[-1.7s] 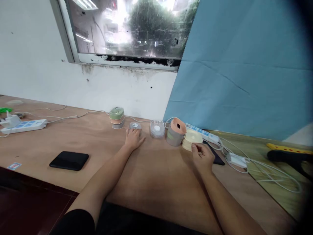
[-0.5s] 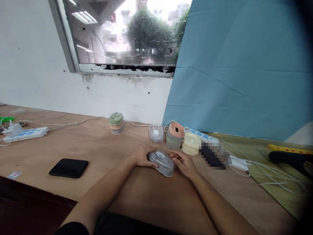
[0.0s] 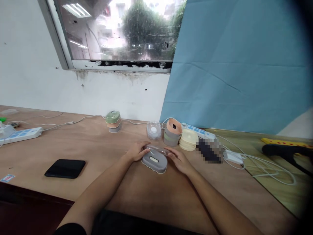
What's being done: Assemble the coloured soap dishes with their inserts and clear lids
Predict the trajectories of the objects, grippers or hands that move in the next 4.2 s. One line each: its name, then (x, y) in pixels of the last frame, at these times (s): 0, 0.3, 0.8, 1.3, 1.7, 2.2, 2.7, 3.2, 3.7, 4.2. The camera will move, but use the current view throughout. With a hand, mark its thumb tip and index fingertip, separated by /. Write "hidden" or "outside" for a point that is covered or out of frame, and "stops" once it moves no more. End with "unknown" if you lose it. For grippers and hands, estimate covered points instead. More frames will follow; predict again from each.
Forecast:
grey soap dish: (155, 161) (155, 161) (155, 161) (155, 161) (154, 159) (154, 155) (154, 155) (155, 154) (158, 152) (164, 139)
clear plastic lid: (156, 152) (160, 146) (147, 122) (154, 127) stops
left hand: (150, 150)/(150, 143) (147, 145)/(150, 139) (141, 125)/(142, 127) (149, 126)/(149, 133) (140, 139)/(140, 143) (151, 164)/(149, 143) (151, 161)/(148, 141) (151, 166)/(150, 144) (145, 153)/(148, 146) (158, 153)/(156, 152)
right hand: (168, 153)/(164, 148) (174, 145)/(167, 142) (166, 150)/(164, 148) (166, 150)/(164, 149) (160, 169)/(156, 150) (158, 164)/(157, 151) (159, 164)/(157, 152) (163, 158)/(159, 151) (175, 155)/(167, 142) (160, 159)/(160, 147)

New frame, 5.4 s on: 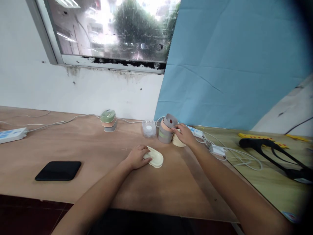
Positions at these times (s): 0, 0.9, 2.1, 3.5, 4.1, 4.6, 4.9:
cream soap dish insert: (154, 157) (152, 155) (194, 133) (185, 133) stops
left hand: (152, 160)/(151, 153) (152, 164)/(147, 147) stops
right hand: (172, 128)/(172, 128) (164, 145)/(163, 141) (194, 137)/(195, 135) (188, 135)/(184, 139) (193, 136)/(193, 143) (193, 137)/(194, 137) (192, 137)/(192, 136)

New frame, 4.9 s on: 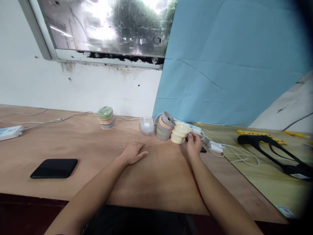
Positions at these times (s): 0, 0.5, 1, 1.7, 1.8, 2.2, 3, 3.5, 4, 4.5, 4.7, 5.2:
green soap dish: (105, 114) (105, 114) (105, 114) (105, 114) (106, 113) (106, 114) (133, 131) (142, 140) stops
clear plastic lid: (105, 111) (105, 111) (105, 111) (105, 111) (106, 110) (106, 111) (134, 128) (142, 137) stops
peach soap dish: (106, 121) (106, 121) (106, 121) (106, 121) (108, 120) (106, 121) (114, 131) (115, 133) stops
clear plastic lid: hidden hidden hidden hidden hidden hidden (118, 132) (128, 145) (132, 147) (130, 144) (138, 128) (139, 122)
left hand: (147, 152)/(146, 146) (147, 153)/(146, 146) (147, 153)/(146, 145) (112, 121)/(99, 114) (112, 119)/(94, 113) (112, 120)/(99, 113) (127, 139)/(122, 128) (129, 155)/(131, 140) (128, 137)/(128, 142) (127, 135)/(129, 137) (126, 135)/(128, 134) (129, 138)/(130, 140)
right hand: (190, 134)/(190, 132) (182, 134)/(185, 129) (185, 134)/(193, 128) (153, 151)/(151, 153) (152, 151)/(150, 153) (148, 151)/(147, 153) (151, 148)/(151, 139) (151, 147)/(151, 139) (149, 150)/(150, 138) (146, 154)/(144, 152) (149, 142)/(147, 139) (144, 125)/(145, 124)

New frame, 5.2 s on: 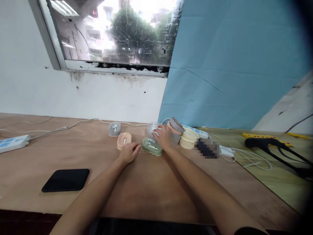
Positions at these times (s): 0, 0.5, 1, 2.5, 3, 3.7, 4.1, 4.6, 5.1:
clear plastic lid: (152, 144) (152, 144) (152, 144) (151, 147) (151, 138) (156, 123) (153, 127) (154, 127) (156, 127)
clear plastic lid: (154, 129) (152, 128) (152, 128) (166, 128) (166, 128) (166, 128) hidden hidden hidden
left hand: (140, 146)/(141, 147) (140, 147)/(140, 149) (140, 146)/(140, 150) (146, 155)/(145, 142) (143, 143)/(142, 140) (147, 149)/(147, 144) (147, 149)/(147, 146) (145, 149)/(147, 146) (147, 152)/(145, 145)
right hand: (153, 132)/(154, 130) (151, 133)/(154, 129) (155, 133)/(158, 124) (156, 153)/(156, 140) (154, 154)/(161, 142) (158, 129)/(156, 128) (152, 128)/(157, 127) (156, 127)/(157, 128) (157, 136)/(153, 133)

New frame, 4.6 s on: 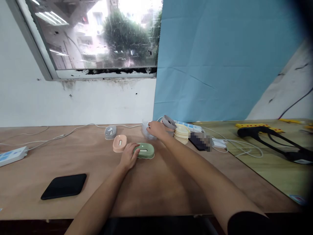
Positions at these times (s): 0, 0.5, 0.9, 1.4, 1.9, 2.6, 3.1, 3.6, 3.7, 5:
green soap dish: (144, 151) (144, 150) (145, 149) (154, 141) (193, 123) (199, 120) (162, 147) (159, 147) stops
cream soap dish insert: hidden hidden hidden (158, 153) (156, 154) (154, 155) (150, 155) (143, 148) (141, 148) hidden
left hand: (138, 149)/(140, 146) (141, 152)/(139, 146) (141, 156)/(136, 142) (146, 162)/(140, 140) (142, 155)/(142, 150) (142, 154)/(142, 151) (147, 165)/(144, 149) (136, 146)/(135, 151) (135, 144)/(135, 144) (127, 146)/(116, 139)
right hand: (149, 127)/(150, 127) (150, 135)/(146, 133) (148, 157)/(147, 145) (161, 139)/(157, 144) (194, 132)/(189, 130) (195, 129)/(193, 131) (169, 142)/(170, 146) (161, 150)/(161, 142) (152, 161)/(150, 146) unknown

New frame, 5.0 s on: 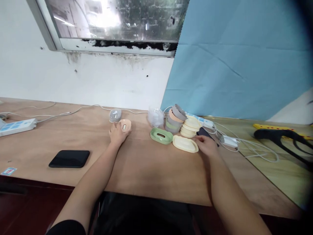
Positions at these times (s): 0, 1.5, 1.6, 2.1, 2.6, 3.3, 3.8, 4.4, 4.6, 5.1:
green soap dish: (161, 136) (161, 136) (161, 136) (161, 136) (161, 136) (169, 135) (163, 137) (163, 138) (163, 139) (163, 135)
peach soap dish: (125, 127) (150, 135) (148, 134) (147, 133) (148, 133) (150, 133) (158, 127) (160, 131) stops
cream soap dish insert: hidden (169, 130) (180, 130) (187, 146) (181, 141) (191, 140) stops
left hand: (130, 130)/(120, 122) (154, 149)/(141, 123) (153, 148)/(140, 123) (152, 146)/(140, 122) (151, 147)/(140, 122) (152, 146)/(140, 123) (150, 142)/(142, 124) (145, 138)/(141, 126) (145, 138)/(142, 127) (124, 119)/(117, 112)

